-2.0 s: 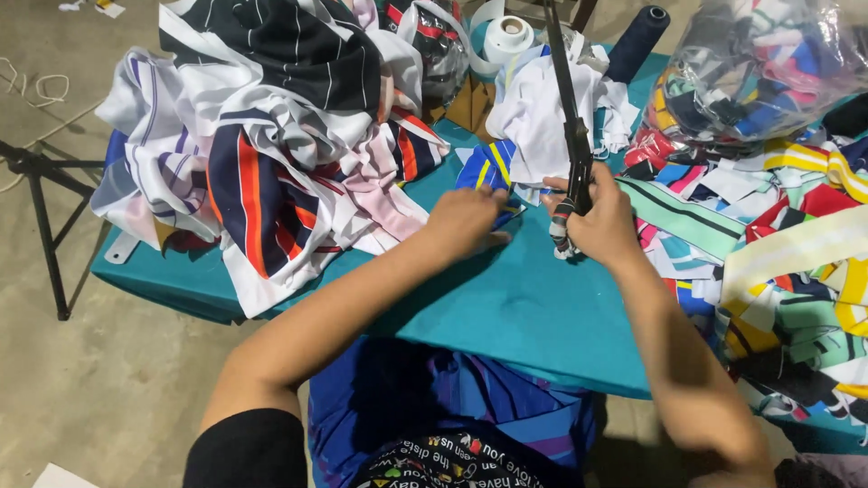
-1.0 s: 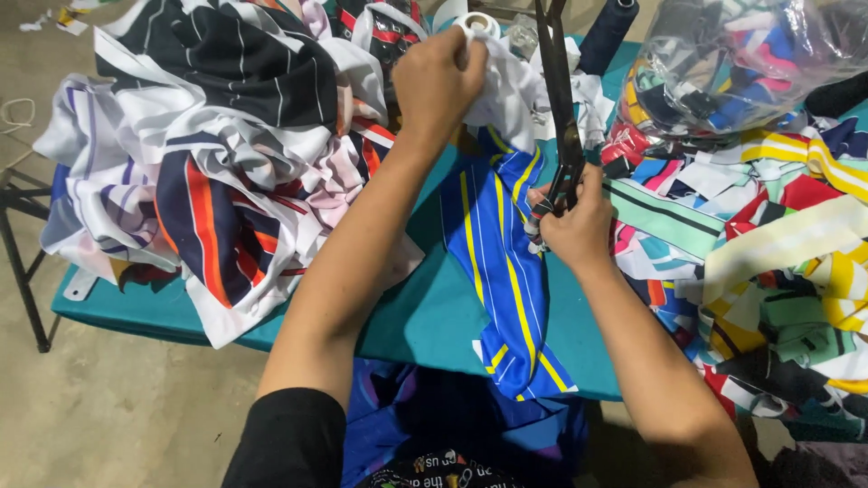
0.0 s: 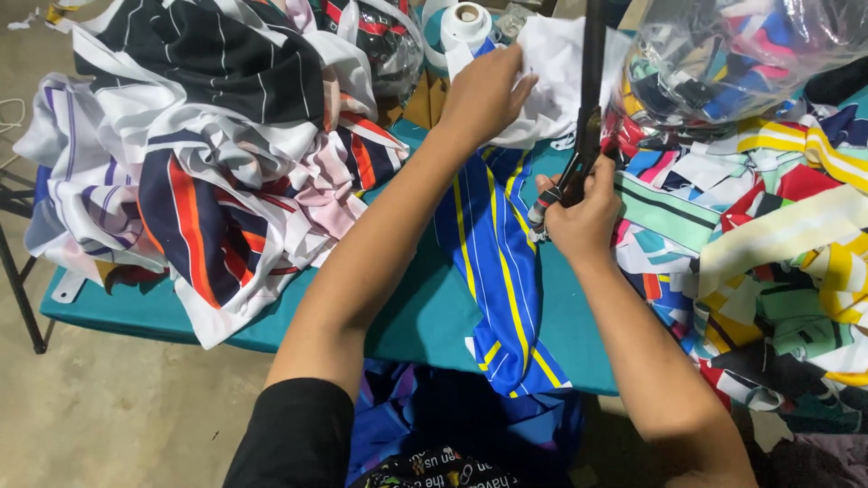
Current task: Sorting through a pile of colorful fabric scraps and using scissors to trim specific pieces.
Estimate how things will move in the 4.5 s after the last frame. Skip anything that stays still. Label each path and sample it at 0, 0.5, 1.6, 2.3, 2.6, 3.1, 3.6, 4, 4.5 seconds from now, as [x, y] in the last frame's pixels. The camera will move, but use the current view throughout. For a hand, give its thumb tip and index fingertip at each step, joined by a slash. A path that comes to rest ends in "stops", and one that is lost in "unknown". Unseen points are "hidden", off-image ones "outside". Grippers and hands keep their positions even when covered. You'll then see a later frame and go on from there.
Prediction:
large black scissors: [587, 129] [579, 130] [544, 123] [539, 128] stops
blue fabric with yellow stripes and white end: [496, 247] [495, 253] [483, 254] [481, 259] stops
left hand: [544, 88]/[521, 76] [501, 185]/[492, 171] [508, 168]/[531, 142] [504, 178]/[528, 154] [503, 178]/[528, 157] stops
right hand: [539, 182]/[575, 160] [535, 176]/[568, 162] [511, 182]/[544, 160] [515, 188]/[540, 159] [513, 187]/[540, 160] [508, 191]/[535, 163] stops

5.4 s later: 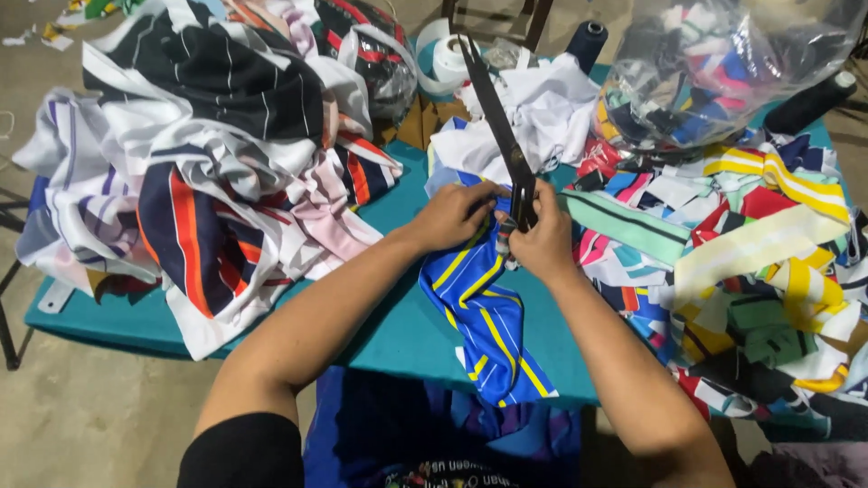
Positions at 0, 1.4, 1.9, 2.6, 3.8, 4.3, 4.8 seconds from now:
left hand: [493, 207]/[505, 193] [475, 200]/[500, 174] [480, 198]/[499, 172] [468, 197]/[494, 157] [467, 202]/[493, 168] [468, 201]/[491, 167] [475, 204]/[497, 170]

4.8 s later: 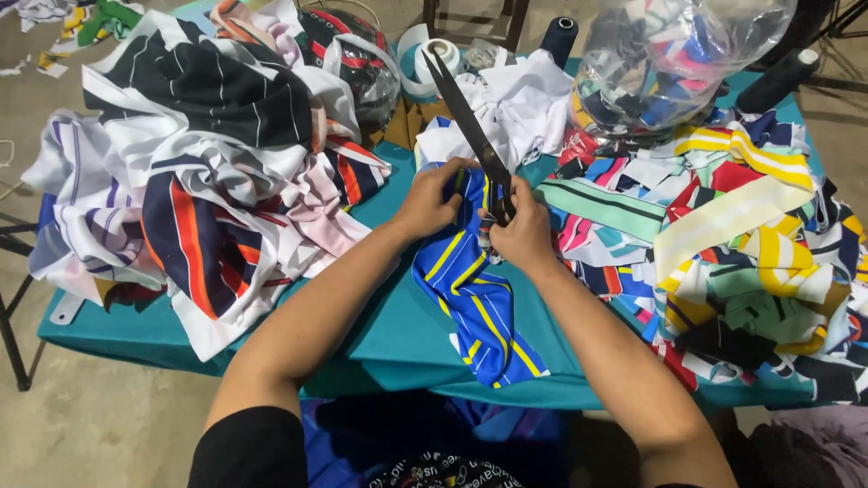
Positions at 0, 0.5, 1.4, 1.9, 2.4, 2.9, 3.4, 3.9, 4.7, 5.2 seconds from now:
large black scissors: [490, 160] [490, 160] [492, 159] [490, 156] [514, 142] [481, 147] [486, 155] [495, 159] [518, 232] [575, 145]
blue fabric with yellow stripes and white end: [458, 268] [458, 270] [462, 269] [460, 264] [457, 252] [455, 253] [457, 258] [463, 260] [483, 240] [501, 237]
left hand: [463, 199]/[481, 165] [464, 203]/[485, 170] [468, 205]/[485, 172] [460, 202]/[478, 167] [446, 169]/[462, 146] [444, 177]/[464, 161] [452, 183]/[469, 169] [452, 195]/[446, 164] [498, 284]/[461, 272] [501, 277]/[481, 203]
right hand: [475, 212]/[498, 187] [484, 216]/[497, 183] [483, 216]/[497, 185] [475, 212]/[497, 186] [487, 193]/[515, 174] [480, 213]/[501, 184] [478, 208]/[496, 179] [492, 219]/[509, 186] [496, 287]/[513, 259] [541, 209]/[568, 181]

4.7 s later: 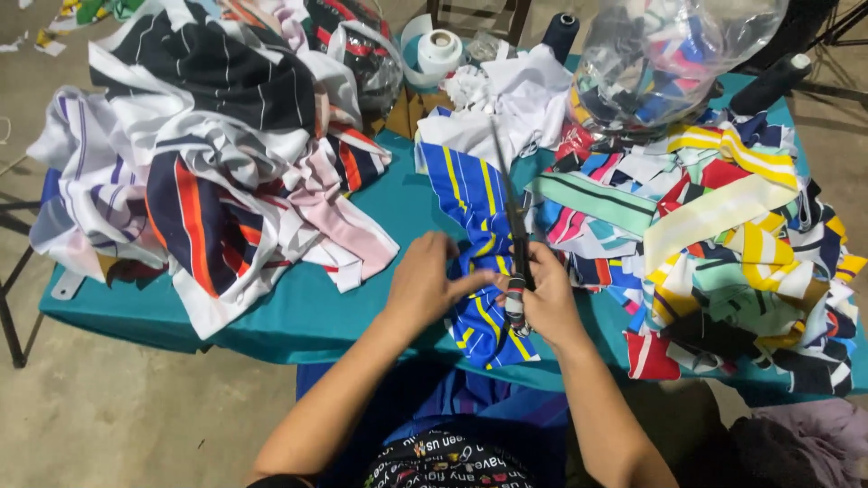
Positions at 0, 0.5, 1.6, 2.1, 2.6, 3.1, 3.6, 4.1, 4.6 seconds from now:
large black scissors: [514, 224] [573, 141] [543, 176] [512, 147] [507, 149] [509, 154] [509, 154] [509, 152] [501, 158]
blue fabric with yellow stripes and white end: [480, 230] [497, 228] [490, 221] [492, 216] [487, 212] [483, 212] stops
left hand: [493, 273]/[458, 260] [496, 266]/[480, 194] [455, 205]/[455, 189] [474, 202]/[473, 191] [473, 191]/[470, 193] [474, 189]/[470, 191] [472, 191]/[471, 193] [476, 190]/[473, 193] [469, 186]/[469, 185]
right hand: [491, 276]/[509, 250] [537, 202]/[565, 176] [522, 235]/[544, 211] [491, 200]/[515, 179] [499, 205]/[514, 178] [496, 203]/[514, 179] [499, 206]/[515, 179] [511, 213]/[516, 177] [498, 211]/[509, 176]

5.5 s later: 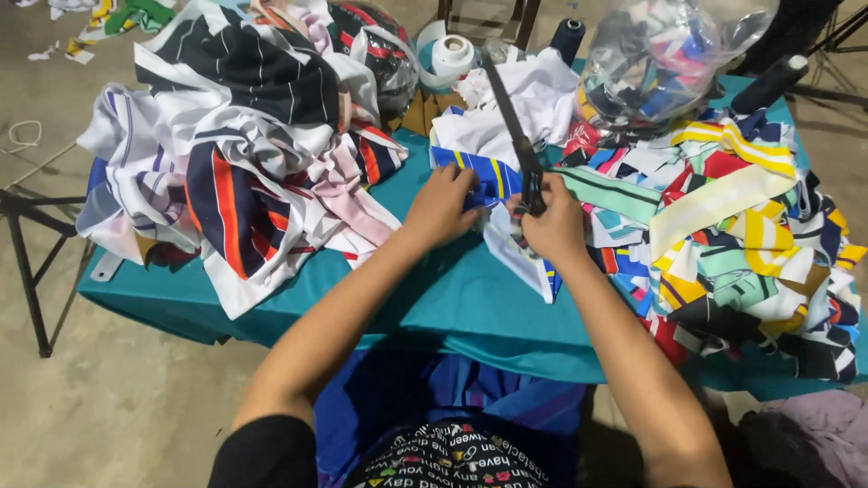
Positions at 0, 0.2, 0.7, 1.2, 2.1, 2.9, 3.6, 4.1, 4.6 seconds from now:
large black scissors: [523, 152] [551, 174] [572, 186] [560, 235] [596, 223] [563, 269] [585, 212] [581, 197] [539, 201]
blue fabric with yellow stripes and white end: [496, 203] [495, 211] [489, 210] [495, 236] [498, 244] [498, 237] [517, 205] [518, 212] [513, 206]
left hand: [485, 210]/[475, 187] [496, 233]/[470, 230] [476, 216]/[476, 226] [511, 275]/[510, 274] [494, 300]/[482, 270] [482, 141]/[483, 141] [496, 175]/[505, 176] [495, 276]/[500, 258] [422, 400]/[422, 409]
right hand: [522, 212]/[527, 184] [520, 228]/[543, 209] [530, 236]/[558, 223] [532, 285]/[548, 272] [545, 282]/[570, 267] [528, 332]/[542, 309] [538, 261]/[564, 245] [579, 278]/[590, 236] [543, 258]/[556, 232]

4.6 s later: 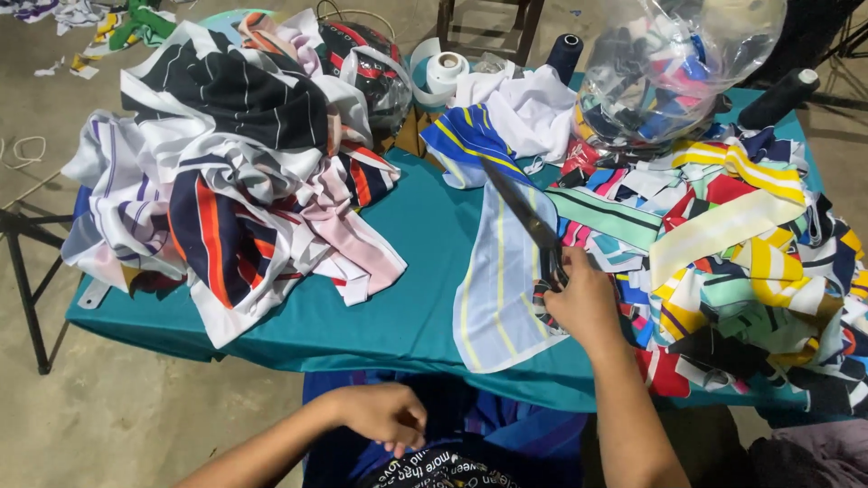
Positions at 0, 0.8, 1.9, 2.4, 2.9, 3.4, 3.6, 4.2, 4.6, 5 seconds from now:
large black scissors: [538, 230] [536, 250] [536, 250] [536, 250] [536, 250] [530, 241] [532, 242] [538, 244] [545, 247] [554, 226]
left hand: [415, 441]/[415, 450] [509, 288]/[531, 209] [512, 229]/[524, 206] [513, 220]/[520, 199] [507, 213]/[503, 181] [509, 272]/[507, 241] [516, 288]/[512, 235] [506, 291]/[512, 238] [507, 291]/[510, 241] [492, 243]/[490, 230]
right hand: [542, 290]/[556, 262] outside unknown

